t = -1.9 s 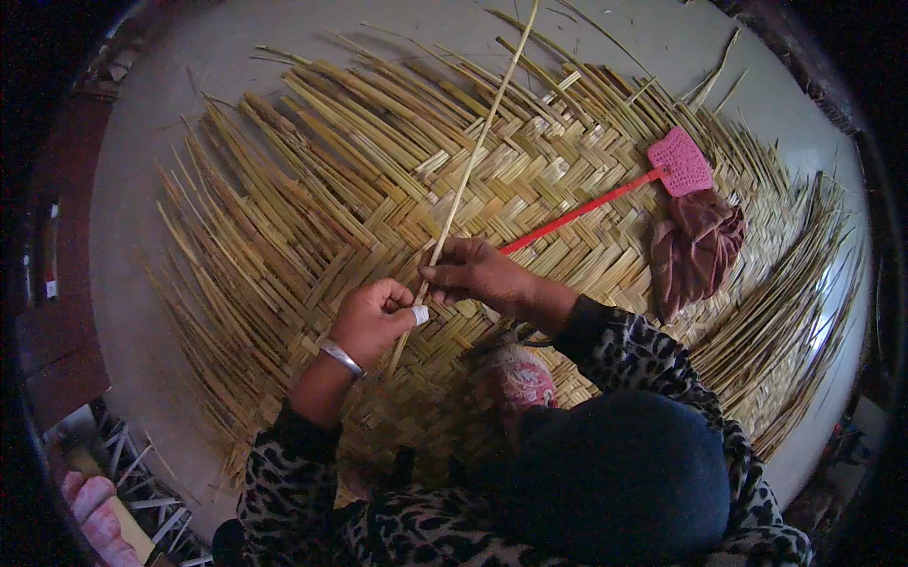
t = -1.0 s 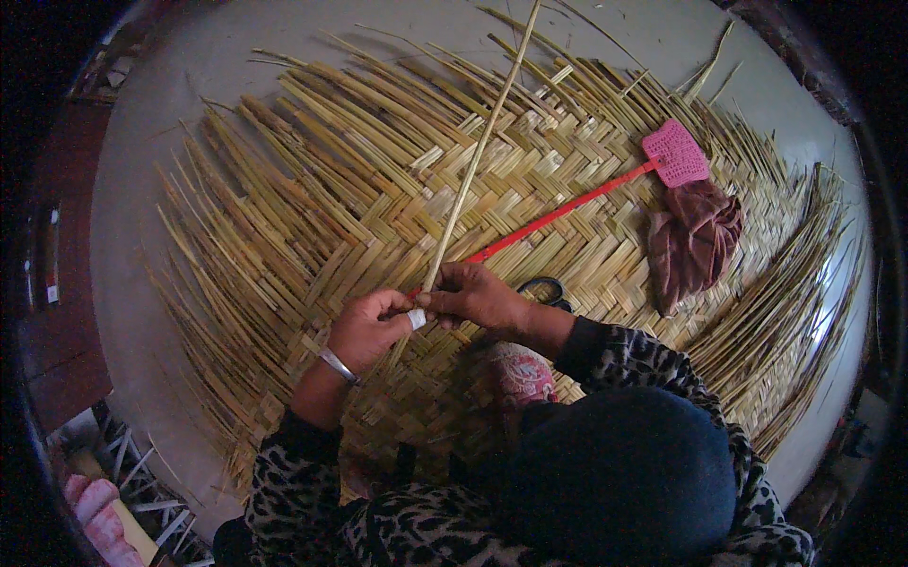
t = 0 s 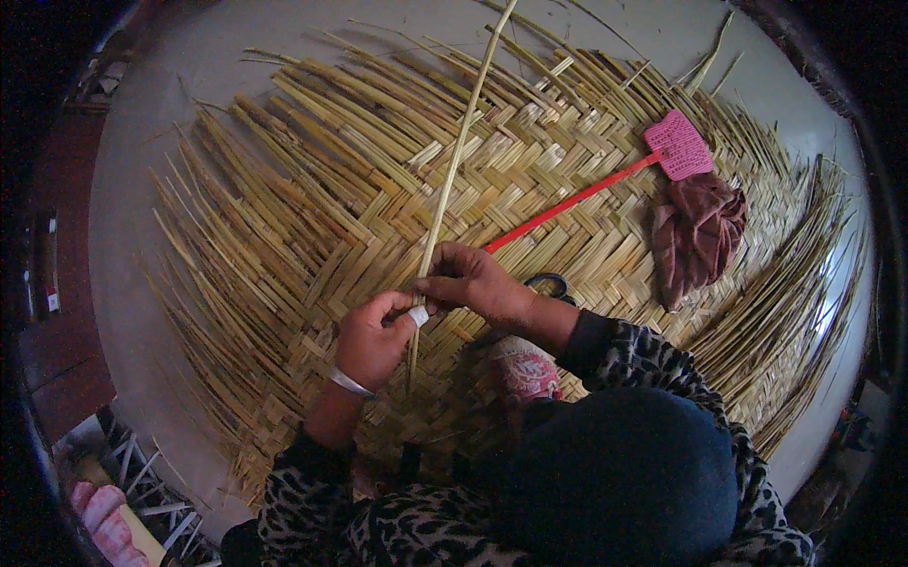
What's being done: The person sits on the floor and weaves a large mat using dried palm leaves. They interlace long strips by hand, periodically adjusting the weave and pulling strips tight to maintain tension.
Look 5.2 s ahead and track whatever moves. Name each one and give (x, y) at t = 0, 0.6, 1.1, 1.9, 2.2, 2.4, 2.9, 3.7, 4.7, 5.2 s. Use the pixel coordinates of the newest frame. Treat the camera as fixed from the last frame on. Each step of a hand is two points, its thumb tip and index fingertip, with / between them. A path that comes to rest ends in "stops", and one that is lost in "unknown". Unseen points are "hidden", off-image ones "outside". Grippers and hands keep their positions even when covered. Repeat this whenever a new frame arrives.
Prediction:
long dried palm strip: (445, 196) (444, 197) (445, 201) (446, 211) (448, 214) (441, 214) (437, 215) (432, 214) (450, 216) (491, 206)
left hand: (416, 314)/(412, 304) (419, 317)/(415, 309) (413, 319)/(412, 313) (402, 319)/(397, 305) (405, 321)/(398, 308) (403, 318)/(396, 297) (394, 308)/(388, 300) (385, 301)/(388, 310) (399, 319)/(392, 337) (394, 352)/(388, 361)
right hand: (421, 285)/(424, 281) (418, 292)/(426, 288) (414, 292)/(414, 287) (412, 301)/(414, 301) (412, 303)/(414, 302) (411, 298)/(412, 297) (410, 300)/(410, 299) (411, 274)/(404, 280) (478, 179)/(449, 192) (539, 132)/(522, 136)

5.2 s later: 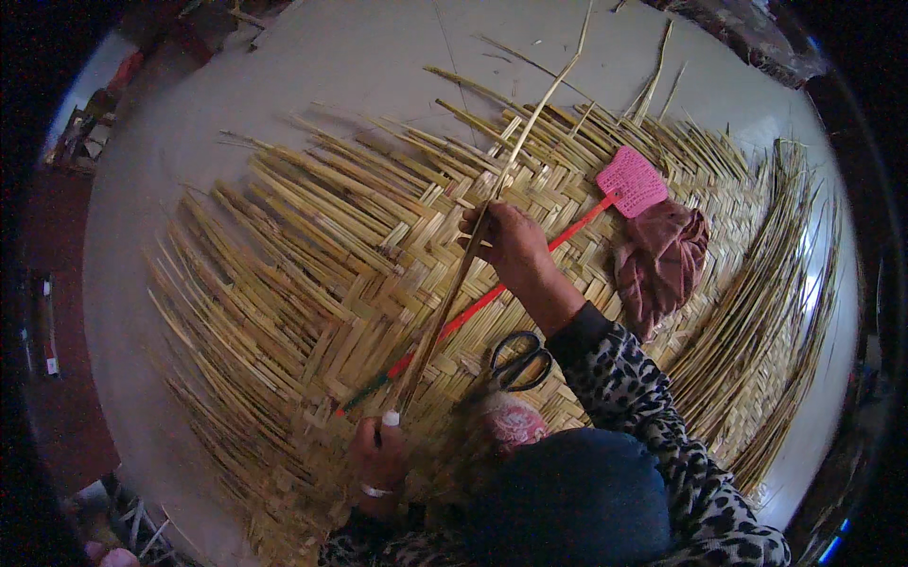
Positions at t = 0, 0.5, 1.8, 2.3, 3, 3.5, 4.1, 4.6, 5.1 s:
long dried palm strip: (458, 281) (438, 291) (401, 305) (421, 300) (428, 297) (403, 302) (380, 292) (390, 294) (416, 287)
left hand: (388, 421)/(384, 429) (375, 418)/(375, 413) (374, 404)/(369, 407) (384, 424)/(381, 428) (382, 435)/(380, 436) (380, 413)/(368, 404) (361, 376)/(355, 363) (378, 390)/(372, 381) (380, 409)/(375, 402)
right hand: (493, 204)/(478, 210) (472, 213)/(457, 227) (396, 341)/(388, 352) (435, 249)/(422, 255) (448, 228)/(438, 235) (416, 268)/(407, 273) (371, 351)/(364, 355) (396, 294)/(382, 309) (438, 232)/(423, 238)

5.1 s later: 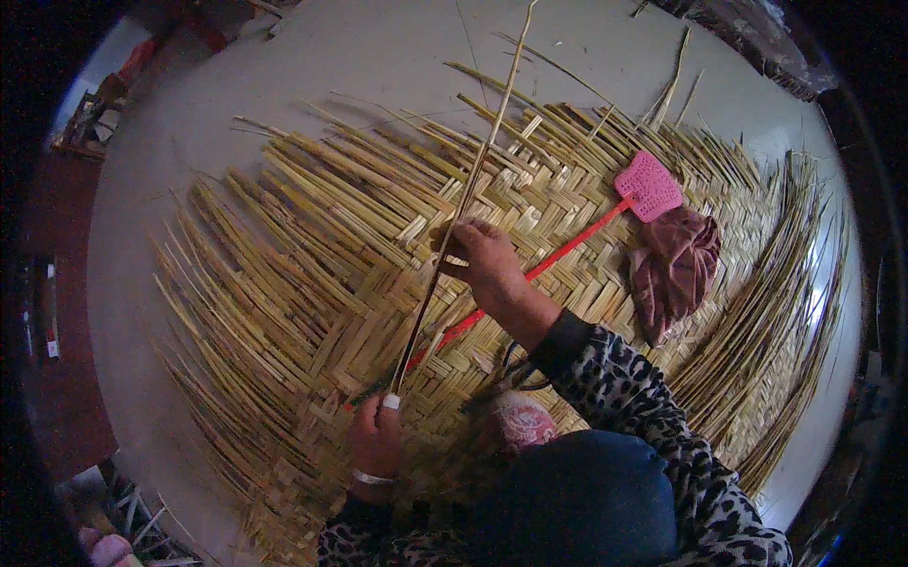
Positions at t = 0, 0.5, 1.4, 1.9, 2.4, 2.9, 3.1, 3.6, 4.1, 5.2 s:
long dried palm strip: (433, 281) (414, 302) (399, 312) (403, 320) (407, 328) (411, 320) (407, 318) (374, 327) (302, 374) (213, 529)
left hand: (390, 404)/(385, 396) (374, 400)/(374, 407) (368, 353)/(385, 390) (396, 367)/(388, 367) (388, 364)/(389, 362) (405, 367)/(387, 373) (398, 382)/(378, 391) (378, 385)/(373, 388) (338, 424)/(334, 426) (315, 495)/(312, 485)
right hand: (458, 226)/(442, 232) (434, 247)/(423, 254) (387, 349)/(374, 341) (392, 343)/(394, 336) (399, 340)/(400, 337) (395, 338)/(407, 336) (404, 302)/(417, 303) (365, 331)/(374, 335) (248, 300)/(265, 301) unknown

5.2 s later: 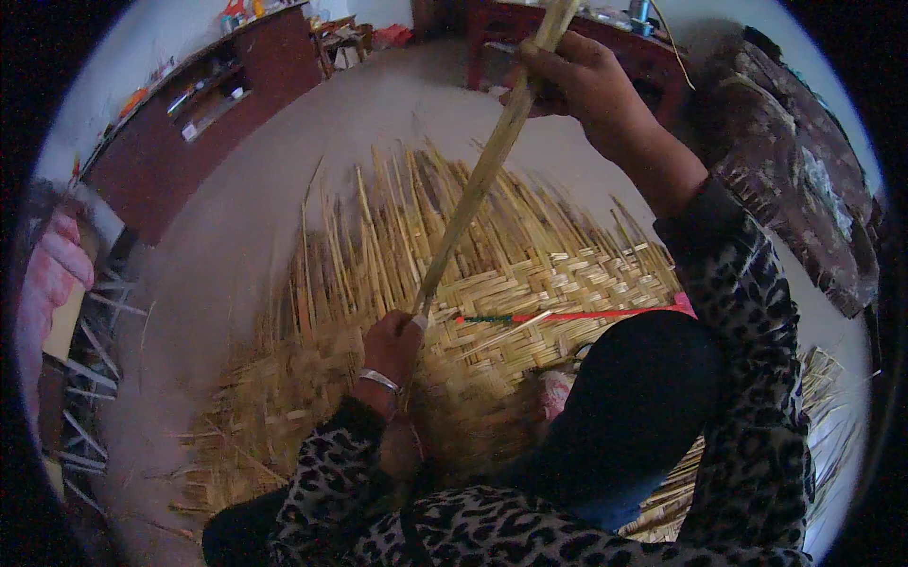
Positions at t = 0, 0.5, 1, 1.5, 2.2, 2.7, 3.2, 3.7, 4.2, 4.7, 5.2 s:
long dried palm strip: (471, 198) (607, 150) (296, 191) (283, 256) (381, 247) (395, 277) (388, 281) (355, 277) (356, 285) (352, 294) (353, 310)
left hand: (420, 326)/(413, 328) (528, 367)/(528, 348) (152, 174)/(201, 118) (191, 275)/(206, 261) (302, 244)/(318, 237) (374, 273)/(371, 259) (338, 249)/(342, 252) (340, 264)/(341, 267) (318, 255)/(321, 259) (317, 263)/(321, 270) (310, 279)/(326, 274)
right hand: (530, 47)/(522, 56) (597, 14)/(583, 12) (364, 204)/(399, 223) (431, 227)/(459, 220) (494, 259)/(470, 205) (417, 291)/(413, 285) (417, 306)/(409, 307) (362, 285)/(367, 287) (370, 298)/(382, 295) (367, 301)/(371, 290) (371, 318)/(377, 308)

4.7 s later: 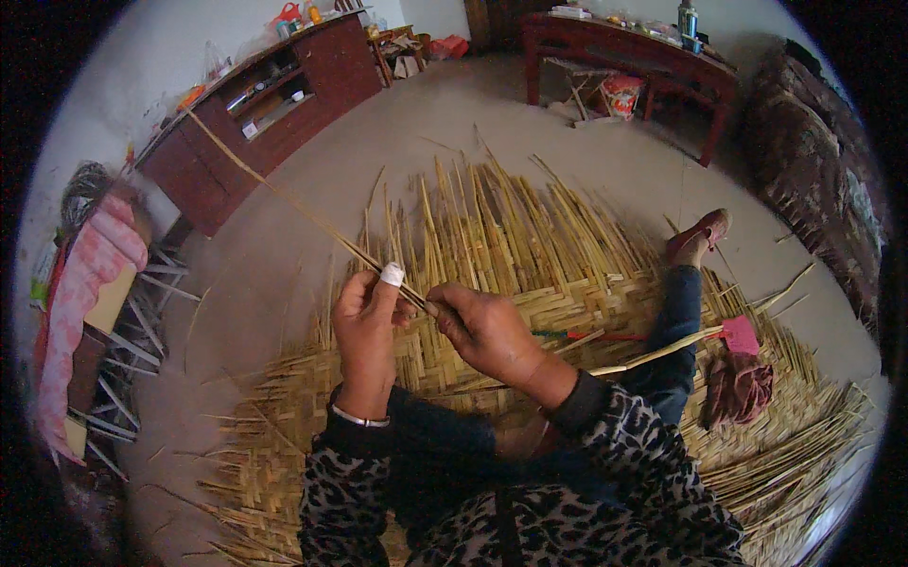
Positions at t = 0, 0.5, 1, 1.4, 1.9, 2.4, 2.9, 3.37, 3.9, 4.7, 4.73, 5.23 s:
long dried palm strip: (421, 302) (420, 317) (426, 318) (448, 333) (480, 334) (480, 336) (460, 324) (478, 341) (486, 357) (458, 369) (459, 369) (460, 321)
left hand: (389, 270)/(392, 277) (381, 285)/(396, 280) (416, 302)/(437, 310) (447, 321)/(458, 336) (470, 350)/(475, 367) (471, 356)/(474, 379) (454, 339)/(468, 363) (476, 364)/(477, 383) (480, 387)/(479, 398) (459, 237)/(464, 250) (456, 240)/(463, 255) (458, 277)/(460, 304)
right hand: (435, 309)/(440, 299) (436, 325)/(443, 316) (441, 290)/(451, 285) (458, 273)/(454, 281) (496, 203)/(488, 204) (499, 196)/(494, 197) (464, 273)/(463, 283) (485, 203)/(472, 208) (518, 162)/(506, 163) (474, 176)/(463, 177) (474, 177)/(463, 178) (512, 131)/(500, 128)

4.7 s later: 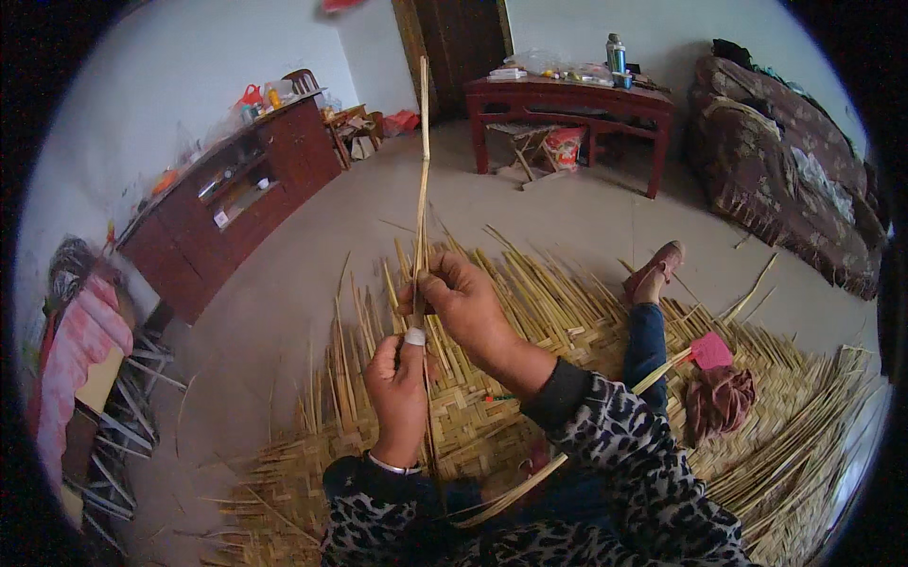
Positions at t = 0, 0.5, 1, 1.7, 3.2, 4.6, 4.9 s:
long dried palm strip: (431, 439) (426, 400) (431, 394) (435, 372) (405, 433) (368, 424) (362, 416)
left hand: (414, 332)/(423, 344) (421, 363)/(427, 385) (429, 373)/(436, 393) (426, 387)/(431, 408) (407, 392)/(399, 394) (279, 338)/(283, 340) (222, 376)/(224, 375)
right hand: (422, 276)/(414, 278) (448, 232)/(439, 230) (459, 222)/(452, 223) (469, 186)/(463, 192) (395, 377)/(397, 370) (375, 426)/(374, 431) (373, 418)/(373, 424)

